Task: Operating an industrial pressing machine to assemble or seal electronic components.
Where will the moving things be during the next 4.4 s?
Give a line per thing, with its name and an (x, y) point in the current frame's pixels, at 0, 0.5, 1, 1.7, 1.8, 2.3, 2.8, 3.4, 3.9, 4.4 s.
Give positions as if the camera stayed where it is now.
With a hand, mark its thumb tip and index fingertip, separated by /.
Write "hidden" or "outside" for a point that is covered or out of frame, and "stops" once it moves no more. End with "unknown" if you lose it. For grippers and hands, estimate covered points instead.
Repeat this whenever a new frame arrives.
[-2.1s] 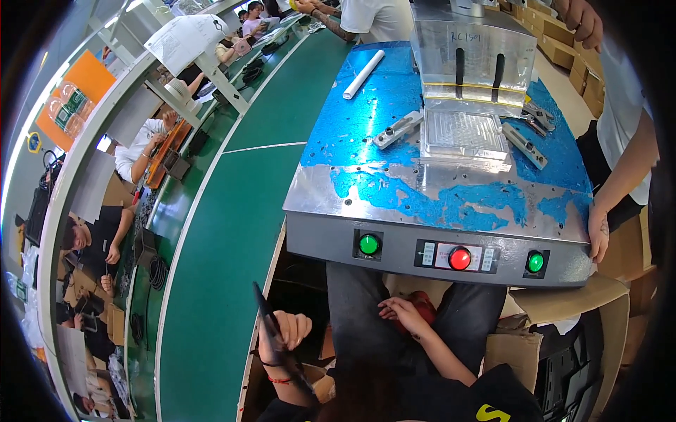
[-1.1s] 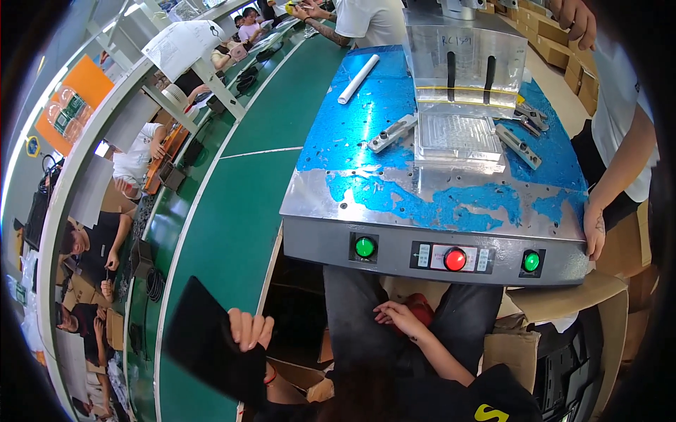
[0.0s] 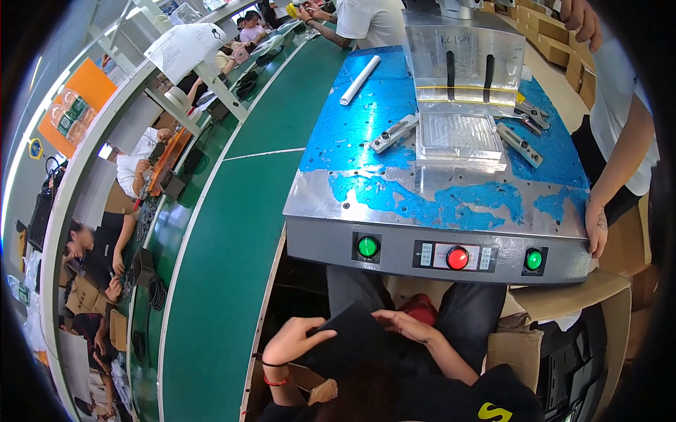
flat black plastic panel: (349, 340) (435, 309) (363, 267) (372, 290) (376, 253) (388, 259) (431, 279) (383, 266) (400, 246) (498, 292)
left hand: (335, 331)/(321, 331) (340, 313)/(347, 330) (355, 318)/(361, 332) (357, 309)/(362, 332) stops
right hand: (389, 311)/(371, 314) (439, 276)/(420, 275) (398, 254)/(394, 264) (424, 248)/(411, 257) (414, 249)/(406, 258) (437, 236)/(424, 247) (456, 240)/(436, 245) (434, 244)/(424, 250) (450, 237)/(439, 247) (474, 252)/(462, 275)

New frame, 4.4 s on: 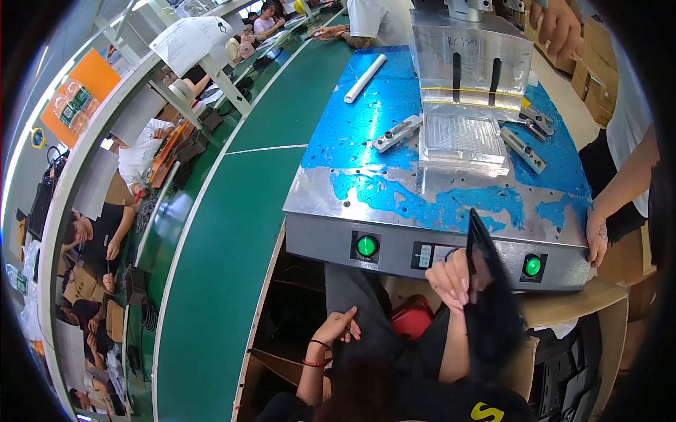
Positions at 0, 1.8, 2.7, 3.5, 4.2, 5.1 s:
flat black plastic panel: (490, 295) (336, 299) (348, 318) (313, 359) (321, 369) (361, 315)
left hand: (352, 307)/(357, 333) (272, 293)/(295, 282) (226, 294)/(243, 258) unknown
right hand: (467, 254)/(455, 277) (361, 289)/(364, 268) (373, 298)/(377, 283) (315, 349)/(326, 333) (324, 357)/(328, 343) (373, 296)/(377, 293)

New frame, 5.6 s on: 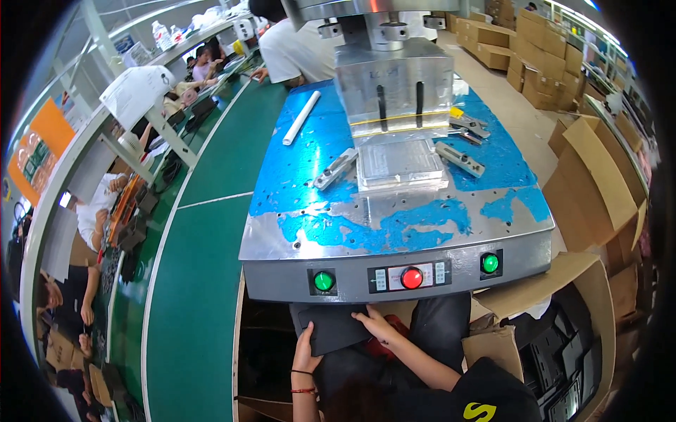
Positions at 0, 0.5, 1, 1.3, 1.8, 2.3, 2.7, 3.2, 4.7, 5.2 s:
flat black plastic panel: (335, 328) (339, 327) (341, 327) (333, 313) (341, 295) (347, 292) (342, 295) (330, 323) (333, 330) (327, 329)
left hand: (311, 323)/(321, 321) (313, 326)/(323, 323) (313, 326)/(324, 322) (305, 327)/(319, 316) outside (271, 411)/(285, 407) (328, 349)/(348, 360) (322, 349)/(339, 355) (319, 352)/(339, 357) (318, 354)/(340, 358)
right hand: (352, 314)/(355, 306) (359, 311)/(360, 307) (360, 309)/(357, 310) (359, 300)/(350, 303) (358, 285)/(354, 282) (358, 283)/(356, 281) (362, 285)/(358, 284) (349, 301)/(345, 306) (350, 305)/(347, 308) (356, 300)/(350, 302)

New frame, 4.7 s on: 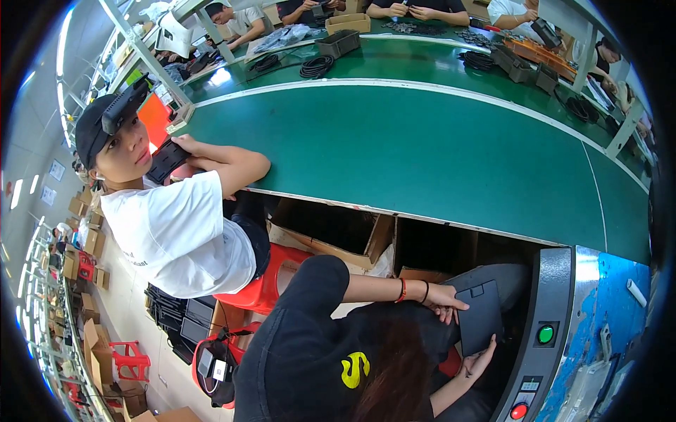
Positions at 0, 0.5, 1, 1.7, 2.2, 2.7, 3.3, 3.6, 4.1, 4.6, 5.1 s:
left hand: (467, 306)/(453, 321) (465, 304)/(451, 321) (465, 306)/(445, 324) (458, 311)/(446, 328) (461, 306)/(446, 325) (460, 301)/(445, 322) (452, 306)/(434, 322) stops
right hand: (497, 336)/(489, 327) (497, 339)/(492, 329) (495, 336)/(493, 328) (496, 334)/(495, 324) (493, 334)/(492, 325) (491, 334)/(490, 324) (484, 335)/(483, 327) stops

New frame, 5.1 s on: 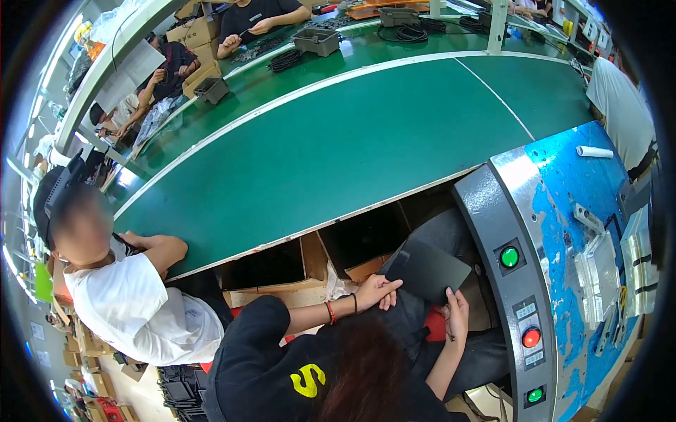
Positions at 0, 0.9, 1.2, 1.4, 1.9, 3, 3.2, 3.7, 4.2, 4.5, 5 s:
left hand: (399, 281)/(393, 303) (397, 279)/(397, 285) (402, 279)/(402, 286) (402, 276)/(401, 285) (402, 277)/(400, 285) (401, 277)/(402, 285) (400, 277)/(399, 285) (399, 278)/(394, 289) stops
right hand: (451, 289)/(447, 283) (454, 287)/(453, 288) (452, 289)/(453, 280) (454, 285)/(453, 277) (449, 287)/(449, 277) (450, 288)/(444, 292) (451, 288)/(444, 293) (448, 289)/(440, 294) stops

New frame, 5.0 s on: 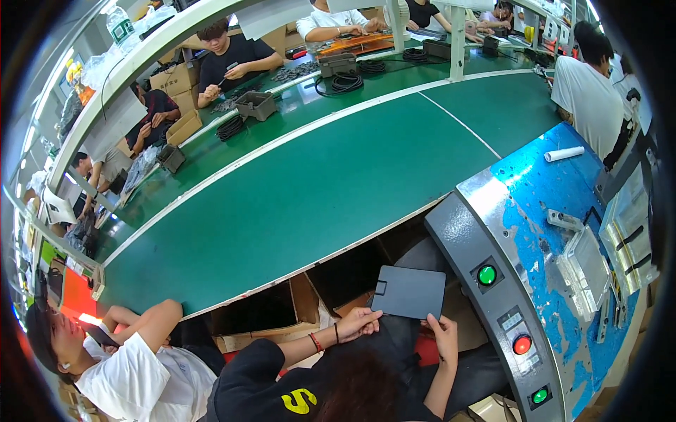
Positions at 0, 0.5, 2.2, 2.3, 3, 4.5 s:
flat black plastic panel: (409, 292) (420, 283) (401, 319) (401, 318) (408, 298) (393, 321)
left hand: (378, 311)/(375, 322) (390, 303)/(390, 313) (395, 324)/(393, 308) (393, 324)/(394, 306) (400, 306)/(407, 288) (387, 321)/(389, 311)
right hand: (428, 317)/(423, 319) (440, 306)/(436, 311) (415, 336)/(402, 313) (413, 336)/(400, 313) (422, 312)/(411, 295) (400, 336)/(401, 319)

